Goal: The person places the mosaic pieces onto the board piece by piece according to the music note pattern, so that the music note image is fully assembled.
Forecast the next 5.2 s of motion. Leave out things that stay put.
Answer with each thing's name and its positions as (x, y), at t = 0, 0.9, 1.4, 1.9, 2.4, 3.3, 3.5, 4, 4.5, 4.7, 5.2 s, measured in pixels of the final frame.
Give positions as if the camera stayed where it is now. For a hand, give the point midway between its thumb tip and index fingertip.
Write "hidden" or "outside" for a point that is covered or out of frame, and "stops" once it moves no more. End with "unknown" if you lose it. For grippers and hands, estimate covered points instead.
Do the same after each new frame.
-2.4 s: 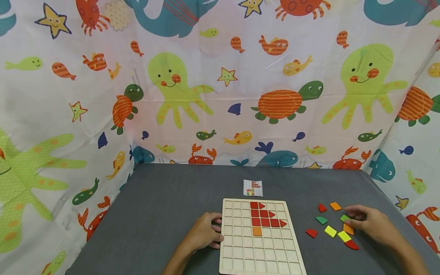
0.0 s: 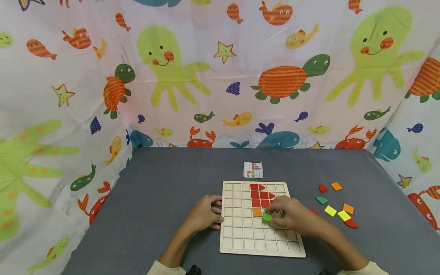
light green square tile: (267, 217) (260, 222) stops
right hand: (267, 216) (260, 221) (259, 222) (261, 221) (270, 218) (316, 204) (326, 203) (343, 207) (350, 209) (351, 211) (343, 208)

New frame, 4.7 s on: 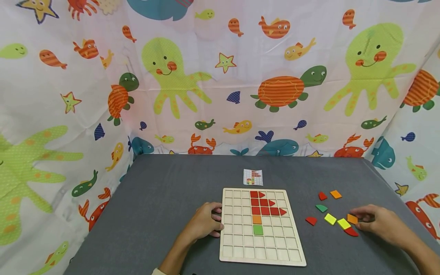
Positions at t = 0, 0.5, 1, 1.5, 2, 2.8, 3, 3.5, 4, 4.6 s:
orange square tile: (352, 219) (345, 216) (313, 216) (284, 221) (268, 229) (260, 239) stops
right hand: (351, 218) (343, 215) (313, 217) (284, 221) (267, 229) (259, 239) (259, 241) (259, 241) (261, 239) (281, 226)

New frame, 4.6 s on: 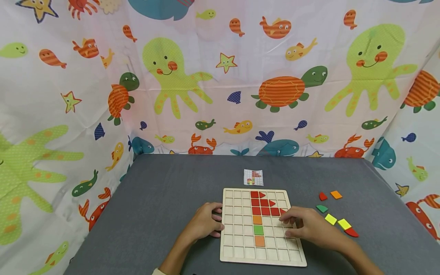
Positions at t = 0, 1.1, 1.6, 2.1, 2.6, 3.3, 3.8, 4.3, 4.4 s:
red quarter-circle tile: (312, 221) (312, 221) (312, 225) (313, 227) (314, 229) (312, 232) (309, 231) (292, 231) (283, 234)
right hand: (281, 227) (308, 221) (311, 224) (310, 226) (314, 227) (310, 231) (308, 231) (288, 230) (280, 233)

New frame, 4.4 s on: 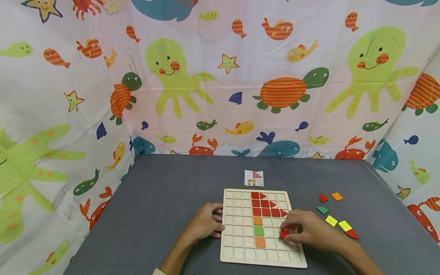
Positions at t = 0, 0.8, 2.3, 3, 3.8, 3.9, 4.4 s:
red quarter-circle tile: (284, 235) (262, 249) (261, 253) stops
right hand: (281, 234) (260, 248) (268, 238) (305, 220) (328, 219) stops

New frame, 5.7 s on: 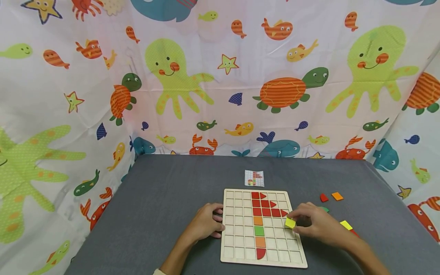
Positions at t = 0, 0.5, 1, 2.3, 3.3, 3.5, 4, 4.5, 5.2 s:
yellow square tile: (290, 223) (270, 228) (257, 234) (251, 244) (251, 253) stops
right hand: (288, 224) (269, 227) (256, 234) (250, 242) (251, 250) (255, 245) (279, 230) (312, 220) (336, 220)

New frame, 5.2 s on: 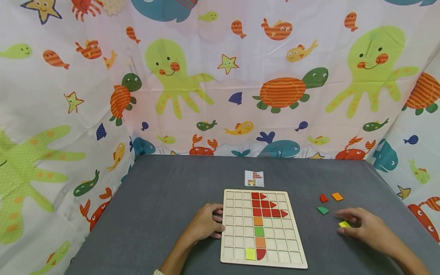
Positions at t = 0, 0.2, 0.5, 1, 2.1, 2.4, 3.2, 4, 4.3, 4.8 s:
yellow square tile: (344, 225) (344, 225) (345, 227) (345, 226) (286, 224) (268, 228) (253, 237) (249, 243) stops
right hand: (336, 220) (337, 221) (340, 223) (343, 227) (284, 226) (268, 228) (252, 238) stops

